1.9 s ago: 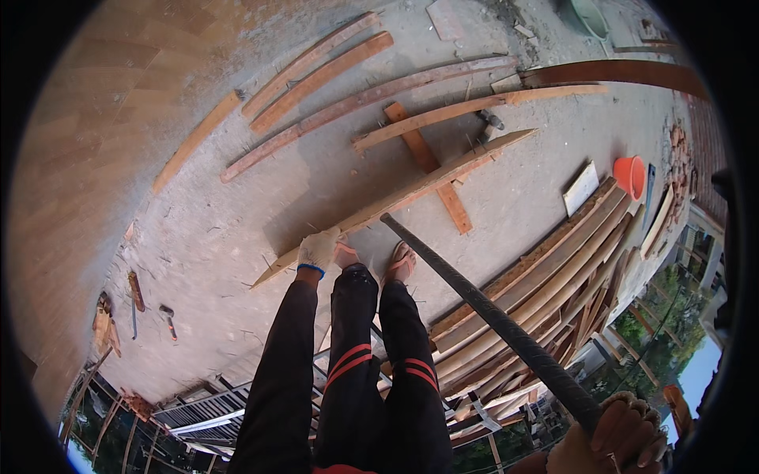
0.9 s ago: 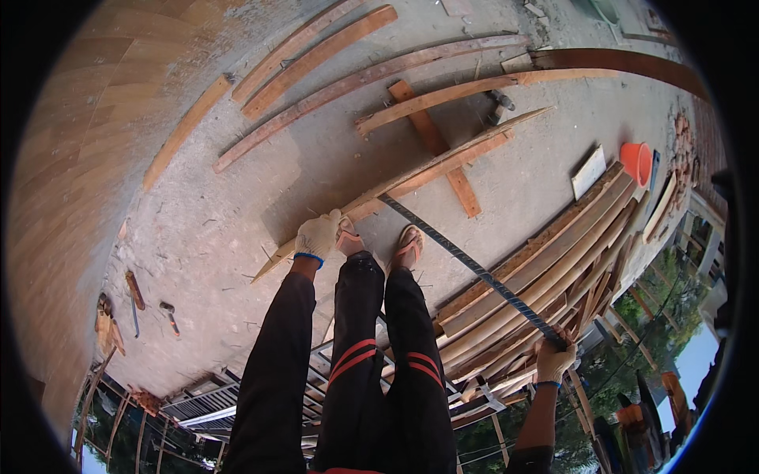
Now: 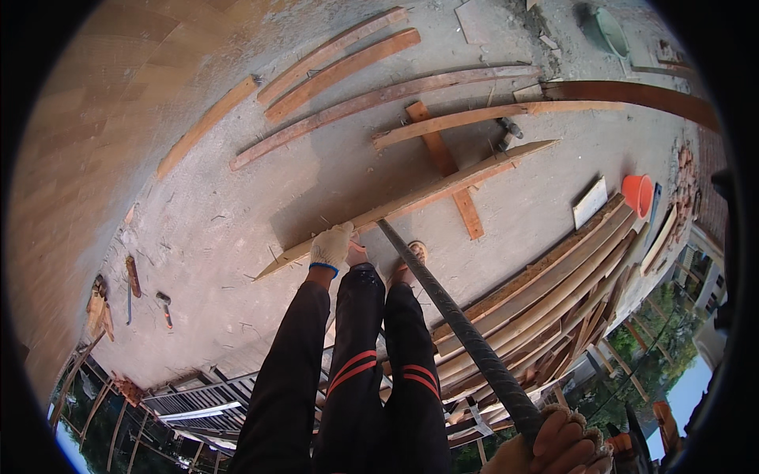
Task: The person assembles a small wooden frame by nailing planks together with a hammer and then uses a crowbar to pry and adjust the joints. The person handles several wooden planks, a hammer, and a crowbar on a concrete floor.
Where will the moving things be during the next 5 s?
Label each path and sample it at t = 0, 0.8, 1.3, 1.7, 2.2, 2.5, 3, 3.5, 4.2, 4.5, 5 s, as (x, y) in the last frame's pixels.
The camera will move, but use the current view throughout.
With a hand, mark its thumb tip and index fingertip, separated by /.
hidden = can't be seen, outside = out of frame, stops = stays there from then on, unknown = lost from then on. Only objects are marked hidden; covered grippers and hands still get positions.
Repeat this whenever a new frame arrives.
dark steel crowbar: (453, 314) (472, 291) (473, 289) (471, 317) (542, 309) (586, 287) (566, 256) (536, 268) (516, 320) (519, 327) (524, 323)
pale plywood board: (406, 200) (400, 199) (409, 200) (422, 196) (421, 198) (424, 196) (425, 187) (418, 190) (425, 206) (404, 218) (404, 218)
left hand: (349, 239)/(347, 232) (351, 242)/(349, 234) (346, 234)/(342, 228) (356, 226)/(353, 223) (357, 230)/(355, 225) (354, 234)/(352, 226) (349, 227)/(346, 220) (351, 229)/(348, 223) (349, 267)/(341, 248) (319, 348)/(308, 336) (270, 332)/(254, 321)
right hand: outside (570, 352)/(567, 348) (565, 354)/(568, 356) (530, 401)/(527, 398) (641, 444)/(623, 454) unknown

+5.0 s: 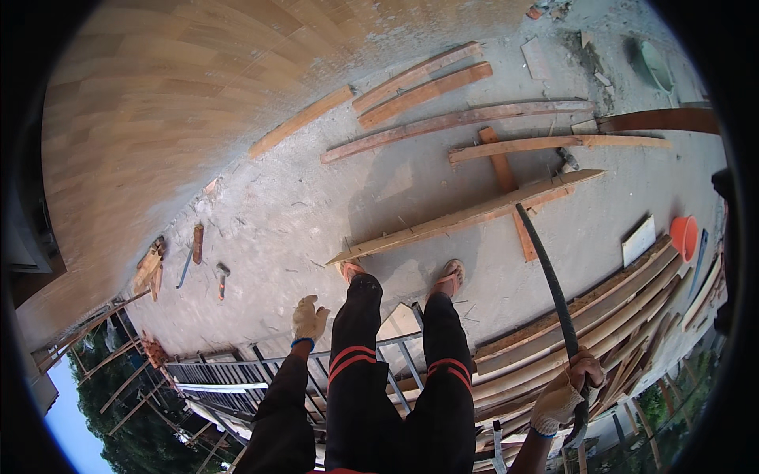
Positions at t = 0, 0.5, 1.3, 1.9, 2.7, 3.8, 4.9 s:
dark steel crowbar: (562, 312) (535, 278) (392, 332) (428, 323) (409, 320) (423, 331) (355, 322)
pale plywood board: (465, 216) (450, 216) (452, 216) (449, 211) (445, 214) (437, 205) (442, 211)
left hand: (325, 311)/(313, 298) (345, 262)/(343, 261) (353, 257)/(353, 257) (344, 252)/(341, 247) (340, 252)/(337, 247) (341, 238)/(338, 233) (339, 247)/(337, 240)
right hand: (580, 365)/(581, 367) (606, 386)/(576, 398) outside (490, 400)/(488, 401) (447, 414)/(442, 418) (478, 419)/(477, 417) (356, 409)/(368, 406)

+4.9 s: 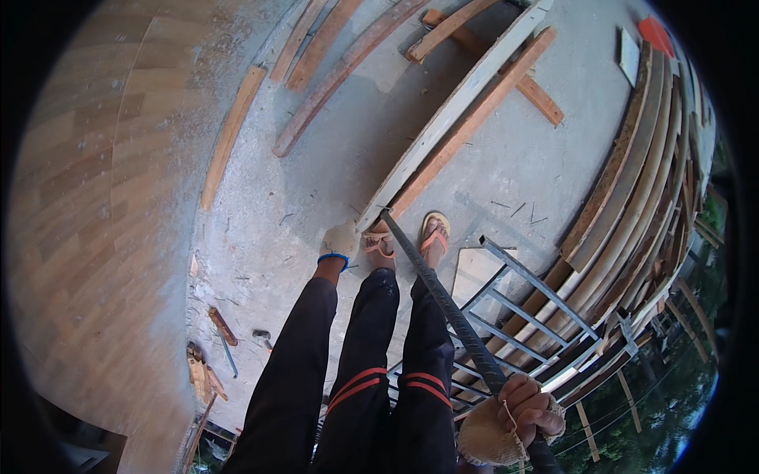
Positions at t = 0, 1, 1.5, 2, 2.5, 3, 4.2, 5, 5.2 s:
dark steel crowbar: (453, 314) (460, 302) (491, 285) (466, 291) (472, 308) (441, 401) (401, 349) (381, 363) (351, 341)
pale plywood board: (451, 113) (458, 98) (462, 91) (404, 73) (414, 80) (439, 95) (589, 386) stops
left hand: (358, 234)/(351, 229) (363, 235)/(355, 230) (352, 223)/(349, 223) (265, 166)/(260, 162) (286, 203)/(281, 193) (351, 250)/(373, 210) outside/(532, 462) (317, 364)/(317, 358) (335, 343)/(351, 354)
right hand: (527, 425)/(542, 412) outside (589, 353)/(583, 361) (566, 359)/(560, 363) (529, 354)/(532, 356) (401, 398)/(415, 393) (366, 359)/(376, 348) (368, 398)/(379, 379) (332, 396)/(341, 376)

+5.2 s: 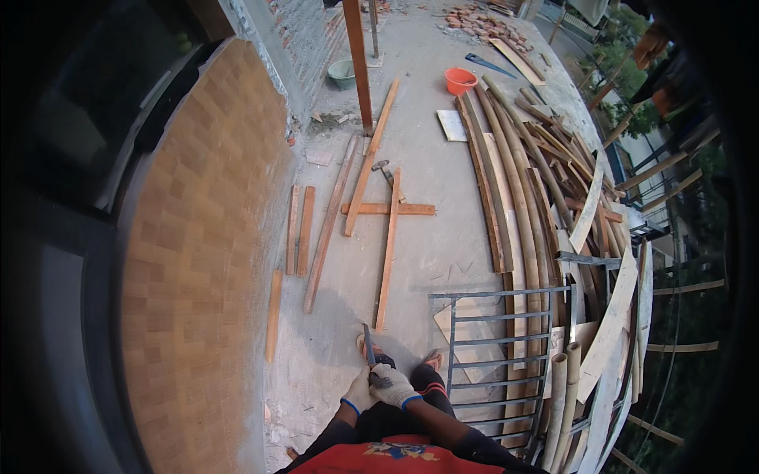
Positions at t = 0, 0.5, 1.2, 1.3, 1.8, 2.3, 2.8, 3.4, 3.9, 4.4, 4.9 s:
dark steel crowbar: (370, 353) (347, 348) (346, 272) (341, 244) (313, 177) (314, 205) (334, 189) stops
reddish wooden plank with nails: (389, 249) (389, 249) (389, 249) (389, 249) (389, 249) (389, 249) (389, 249) (387, 239) (414, 198) (406, 187) (396, 185)
left hand: (367, 367)/(378, 370) (346, 349)/(350, 357) (328, 329)/(325, 336) (321, 314)/(317, 320) (299, 220)/(295, 223) (300, 260)/(292, 250) (348, 274)/(341, 266) (391, 279)/(382, 276) (400, 221)/(396, 219) (395, 209)/(385, 209) (402, 206)/(388, 214)
right hand: (371, 383)/(373, 372) (457, 364)/(466, 355) (463, 300)/(466, 296) (474, 272)/(475, 268) (419, 305)/(432, 298) (393, 334)/(411, 330) (413, 321)/(426, 316) (437, 300)/(446, 293) (441, 277)/(448, 269) (453, 227)/(454, 225) (442, 184)/(442, 182)

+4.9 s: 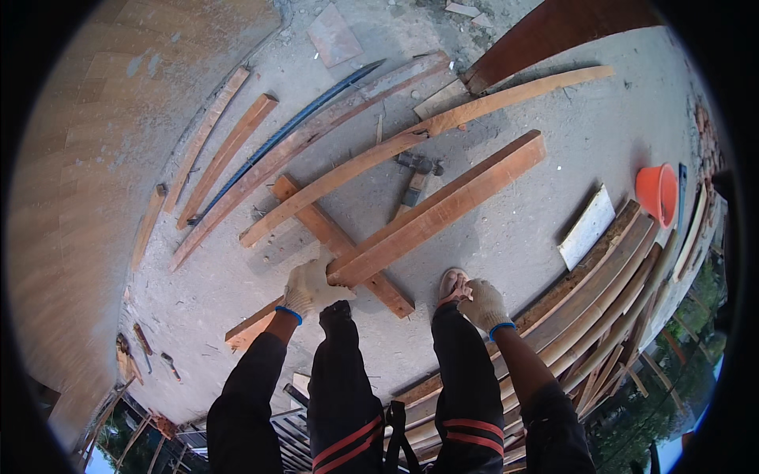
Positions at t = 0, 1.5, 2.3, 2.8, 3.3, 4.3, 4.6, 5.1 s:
reddish wooden plank with nails: (397, 237) (361, 221) (370, 212) (369, 211) (369, 211) (372, 220) stops
ball-peen hammer with taped wooden handle: (412, 196) (470, 209) (473, 248) (449, 254) (423, 236) (493, 195) (414, 249) (426, 222)
left hand: (351, 299)/(330, 269) (332, 258)/(321, 239) (342, 257)/(323, 234) (343, 260)/(323, 234) stops
right hand: (462, 301)/(468, 289) (484, 240)/(491, 224) (479, 265)/(478, 252) (454, 273)/(455, 254) (435, 253)/(440, 243) (461, 227)/(471, 195) (434, 261)/(434, 246) (431, 250)/(441, 233)

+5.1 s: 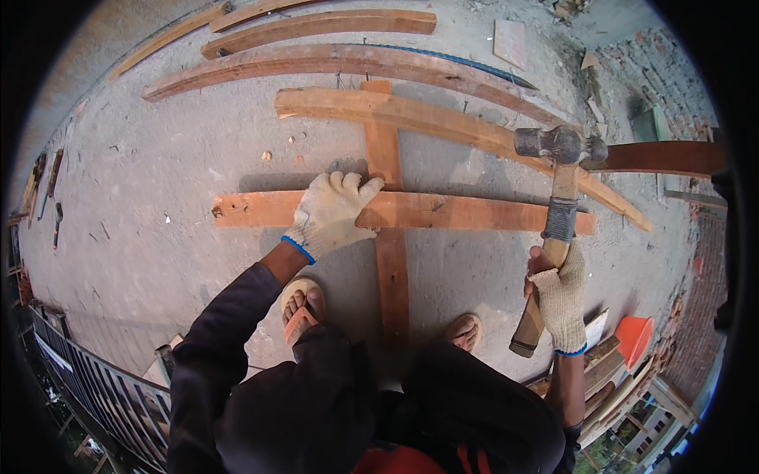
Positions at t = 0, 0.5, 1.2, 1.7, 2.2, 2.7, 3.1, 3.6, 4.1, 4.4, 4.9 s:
ball-peen hammer with taped wooden handle: (559, 228) (675, 291) (675, 293) (643, 227) (546, 248) (503, 266) (677, 287) (519, 278) (557, 235) (491, 246) (526, 229)
left hand: (369, 233)/(373, 181) (365, 235)/(373, 183) (385, 231)/(390, 176) (387, 232)/(395, 176) (390, 235)/(391, 183) (387, 233)/(389, 184) (386, 233)/(386, 185) (388, 236)/(388, 187) (396, 237)/(386, 185) stops
right hand: (529, 266)/(542, 254) (699, 268)/(694, 238) (683, 266)/(679, 246) (631, 253)/(621, 240) (539, 282)/(546, 271) (502, 289)/(509, 281) (703, 260)/(694, 234) (513, 294)/(510, 291) (537, 257)/(541, 247) (509, 263)/(513, 242) (533, 251)/(539, 237)

